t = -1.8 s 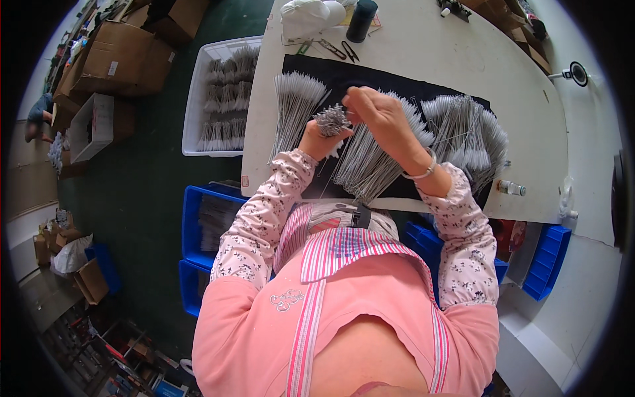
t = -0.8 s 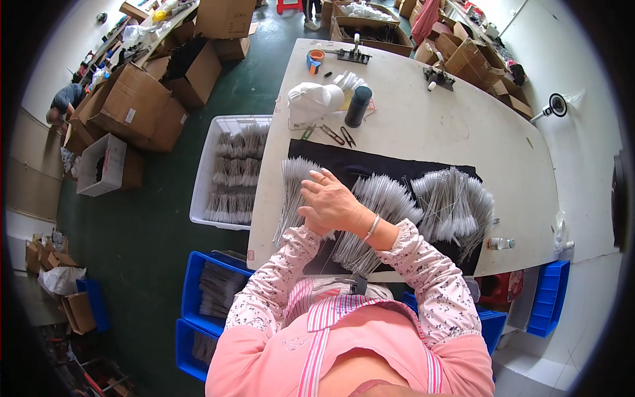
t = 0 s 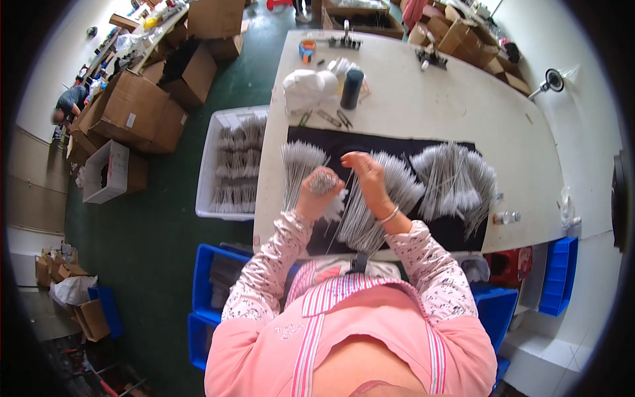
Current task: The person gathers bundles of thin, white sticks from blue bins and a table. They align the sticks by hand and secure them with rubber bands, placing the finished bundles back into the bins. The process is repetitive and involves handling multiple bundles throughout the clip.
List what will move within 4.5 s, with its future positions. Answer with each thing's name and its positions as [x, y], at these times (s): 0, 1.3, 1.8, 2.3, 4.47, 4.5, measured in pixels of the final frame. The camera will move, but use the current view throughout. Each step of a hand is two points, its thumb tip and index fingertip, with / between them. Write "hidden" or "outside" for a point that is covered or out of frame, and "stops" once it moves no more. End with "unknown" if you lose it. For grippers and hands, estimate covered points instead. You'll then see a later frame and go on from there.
left hand: [343, 186]/[336, 177] [344, 233]/[341, 224] [330, 219]/[333, 215] [335, 218]/[330, 213] [315, 219]/[324, 217] [315, 219]/[324, 216]
right hand: [354, 157]/[347, 158] [325, 214]/[325, 203] [341, 199]/[338, 198] [330, 205]/[330, 205] [341, 204]/[339, 209] [341, 204]/[339, 208]

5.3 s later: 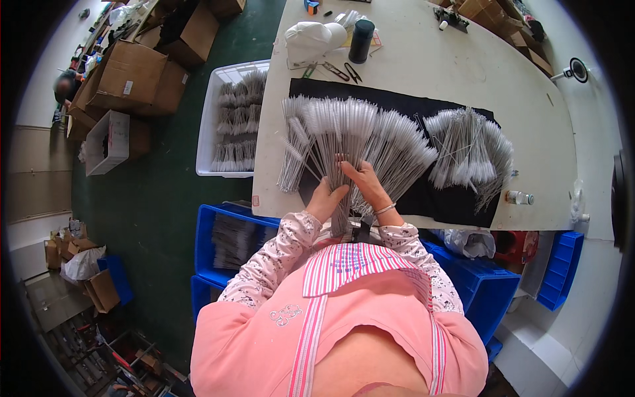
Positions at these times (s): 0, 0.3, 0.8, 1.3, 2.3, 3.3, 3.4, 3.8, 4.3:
bundle of white wire brushes: [339, 151] [359, 150] [358, 138] [300, 126] [302, 137] [289, 116] [288, 112] [301, 134] [301, 173]
left hand: [344, 188]/[342, 178] [364, 198]/[368, 189] [371, 180]/[367, 181] [302, 149]/[285, 150] [308, 157]/[287, 154] [297, 136]/[302, 139] [297, 134]/[305, 136] [320, 128]/[326, 129] [316, 146]/[330, 142]
right hand: [343, 165]/[338, 159] [361, 174]/[334, 154] [362, 144]/[342, 144] [337, 172]/[332, 180] [317, 148]/[306, 161] [275, 133]/[294, 145] [272, 135]/[295, 140] [301, 159]/[300, 139] [299, 157]/[305, 154]

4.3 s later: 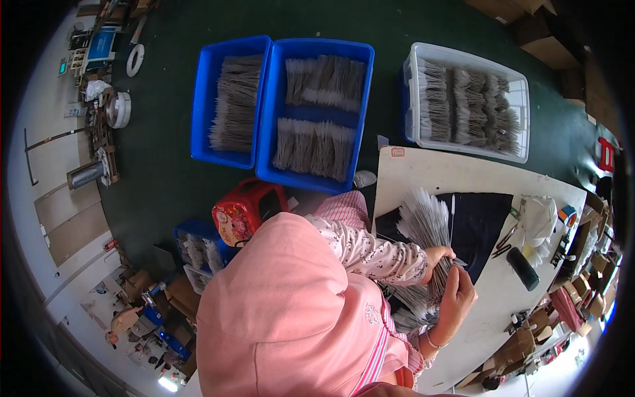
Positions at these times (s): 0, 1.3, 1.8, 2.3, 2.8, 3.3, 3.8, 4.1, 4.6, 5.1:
bundle of white wire brushes: [433, 238] [348, 301] [238, 256] [228, 161] [222, 135] [245, 119] [242, 113] [242, 113] [242, 113] hidden
left hand: [455, 256]/[454, 265] [378, 289]/[378, 292] [289, 235]/[301, 237] [241, 184]/[242, 173] [208, 136]/[216, 128] [235, 117]/[243, 106] [246, 118]/[254, 100] [249, 124]/[250, 111] [259, 181]/[252, 167] [268, 183]/[266, 171]
right hand: [456, 270]/[455, 268] [317, 321]/[341, 314] [246, 297]/[247, 278] [225, 222]/[227, 209] [249, 211]/[255, 203] [245, 203]/[252, 197] [242, 201]/[249, 195] [243, 202]/[251, 197] [254, 198]/[263, 190] [300, 260]/[310, 254]

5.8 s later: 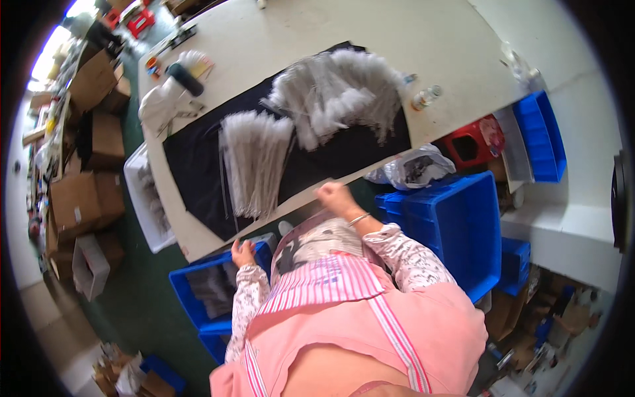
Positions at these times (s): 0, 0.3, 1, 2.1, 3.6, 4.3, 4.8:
bundle of white wire brushes: hidden hidden hidden hidden [220, 161] [159, 201] [190, 195]
left hand: [247, 241]/[237, 239] [236, 256]/[232, 255] [239, 180]/[223, 183] [253, 175]/[250, 171] [235, 171]/[232, 171] [167, 190]/[171, 194] [190, 180]/[194, 178]
right hand: [317, 190]/[321, 196] [355, 177]/[356, 185] [281, 178]/[284, 182] [254, 189]/[263, 183] [245, 187]/[241, 187] [238, 181]/[239, 183] [149, 219]/[143, 195]

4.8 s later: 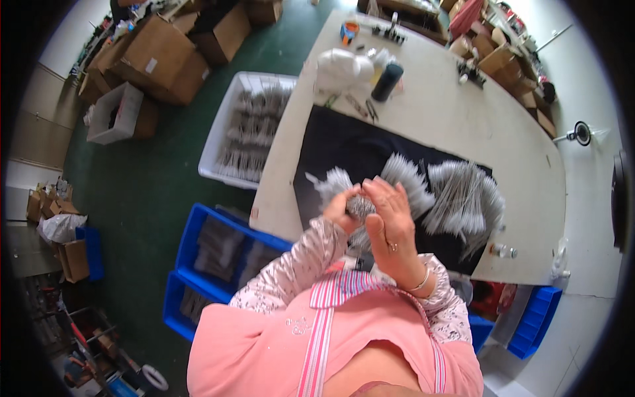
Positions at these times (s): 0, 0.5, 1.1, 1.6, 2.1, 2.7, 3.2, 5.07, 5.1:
bundle of white wire brushes: [345, 197] [324, 201] [307, 200] [322, 197] [343, 210] [338, 196] [341, 196] [348, 192] [348, 192]
left hand: [360, 185]/[364, 188] [350, 188]/[356, 190] [333, 175]/[341, 176] [337, 188]/[343, 187] [344, 219]/[350, 218] [338, 234]/[326, 209] [336, 230]/[327, 210] [333, 219]/[333, 213] [334, 220]/[334, 214]
right hand: [364, 218]/[372, 186] [319, 200]/[328, 177] [312, 188]/[316, 187] [313, 203]/[327, 208] [379, 184]/[368, 187] [348, 198]/[344, 198] [346, 198]/[345, 200] [343, 201]/[346, 196] [342, 202]/[346, 196]

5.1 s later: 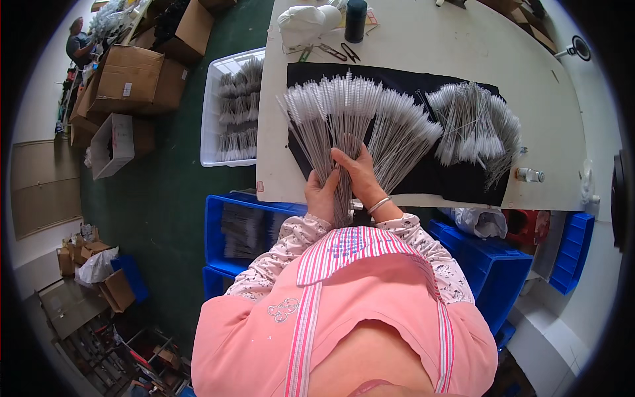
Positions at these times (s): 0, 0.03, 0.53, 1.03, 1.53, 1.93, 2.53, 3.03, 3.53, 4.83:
bundle of white wire brushes: [335, 137] [335, 137] [337, 138] [340, 137] [350, 135] [343, 123] [313, 116] [320, 116] stops
bundle of white wire brushes: hidden hidden hidden hidden hidden hidden hidden hidden [385, 133] [358, 130]
left hand: [332, 170]/[331, 164] [334, 171]/[333, 165] [337, 172]/[331, 169] [340, 172]/[331, 165] [365, 184]/[356, 174] [358, 175]/[358, 171] [315, 142]/[293, 137] [345, 145]/[321, 126] [388, 150]/[377, 146] [367, 161]/[370, 149]
right hand: [337, 150]/[341, 143] [336, 150]/[341, 143] [346, 150]/[343, 146] [349, 150]/[343, 146] [353, 154]/[343, 143] [329, 145]/[320, 130] [382, 167]/[381, 168] [384, 157]/[386, 155] [382, 160]/[380, 160] [374, 159]/[376, 150]

